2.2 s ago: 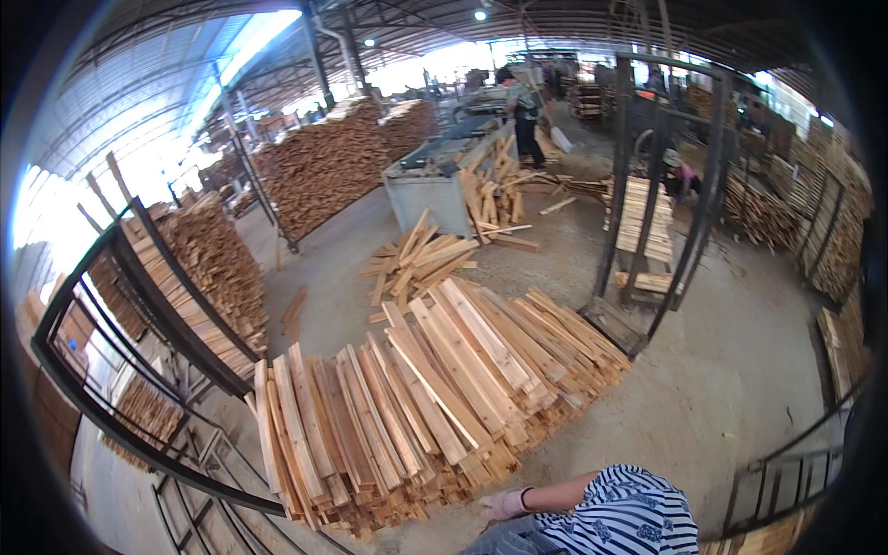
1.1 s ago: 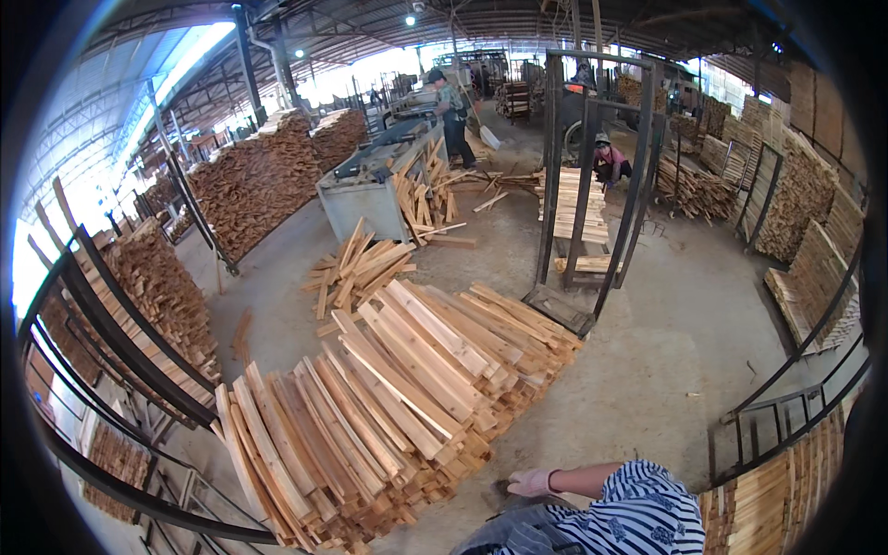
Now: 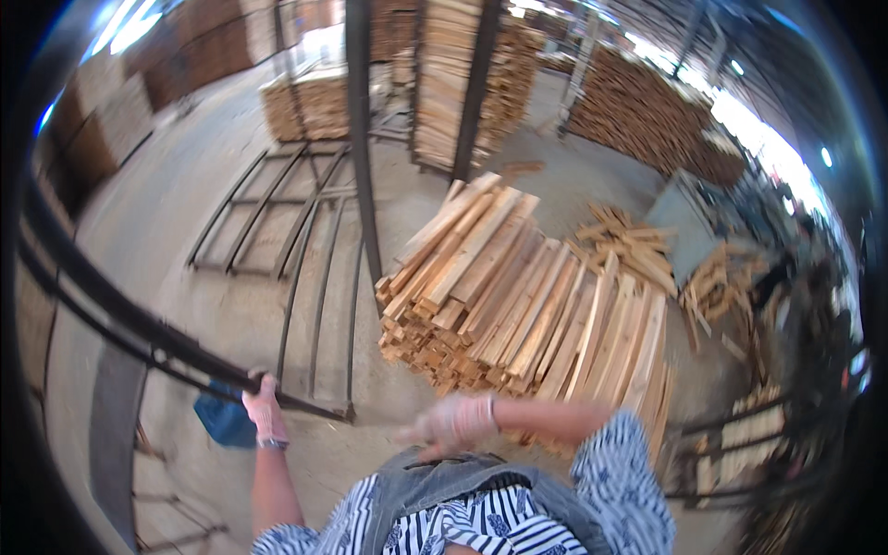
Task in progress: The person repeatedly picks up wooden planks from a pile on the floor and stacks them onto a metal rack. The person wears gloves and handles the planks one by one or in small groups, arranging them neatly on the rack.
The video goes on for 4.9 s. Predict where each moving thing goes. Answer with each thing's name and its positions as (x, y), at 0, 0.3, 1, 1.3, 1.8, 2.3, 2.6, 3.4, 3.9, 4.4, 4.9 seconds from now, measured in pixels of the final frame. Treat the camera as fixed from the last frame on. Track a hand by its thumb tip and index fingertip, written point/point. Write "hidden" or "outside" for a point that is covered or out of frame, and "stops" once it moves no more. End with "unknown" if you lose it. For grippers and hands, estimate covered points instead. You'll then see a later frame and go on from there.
empty black metal rack with upright posts: (316, 305) (319, 319) (336, 392) (323, 422) (313, 428) (302, 446) (297, 447) outside outside outside outside
left hand: (269, 377)/(264, 370) (280, 387)/(275, 382) (261, 509)/(251, 506) outside outside outside outside outside outside outside outside
right hand: (421, 439)/(398, 414) (519, 428)/(518, 425) (520, 446)/(518, 436) (522, 452)/(522, 443) (469, 467)/(472, 456) (471, 464)/(476, 459) (452, 456)/(455, 451) (441, 425)/(443, 425) (408, 458)/(407, 451) (346, 534)/(331, 519) outside

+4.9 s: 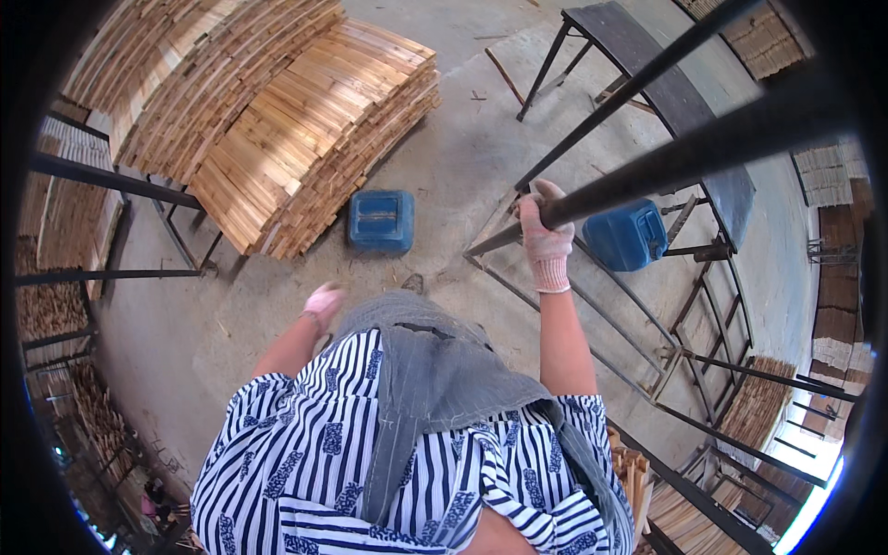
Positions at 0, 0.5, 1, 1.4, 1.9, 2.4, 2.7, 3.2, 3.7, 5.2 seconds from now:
empty black metal rack with upright posts: (590, 305) (572, 276) (564, 278) (553, 271) (533, 273) (577, 275) (584, 266) (622, 253) (633, 251) (612, 216)
left hand: (338, 306)/(338, 300) (355, 290)/(354, 282) (374, 337)/(370, 328) (375, 326)/(374, 324) (352, 363)/(347, 359) (281, 302)/(284, 299) (303, 220)/(308, 214) (418, 178)/(425, 176) (591, 116)/(615, 104) (592, 114)/(602, 119)
right hand: (522, 201)/(536, 183) (521, 204)/(531, 186) (520, 201)/(531, 182) (520, 200)/(529, 179) (526, 206)/(538, 184) (537, 211)/(556, 203) (544, 211)/(564, 207) (532, 218)/(557, 214) (540, 247)/(553, 265) (501, 273)/(497, 294)

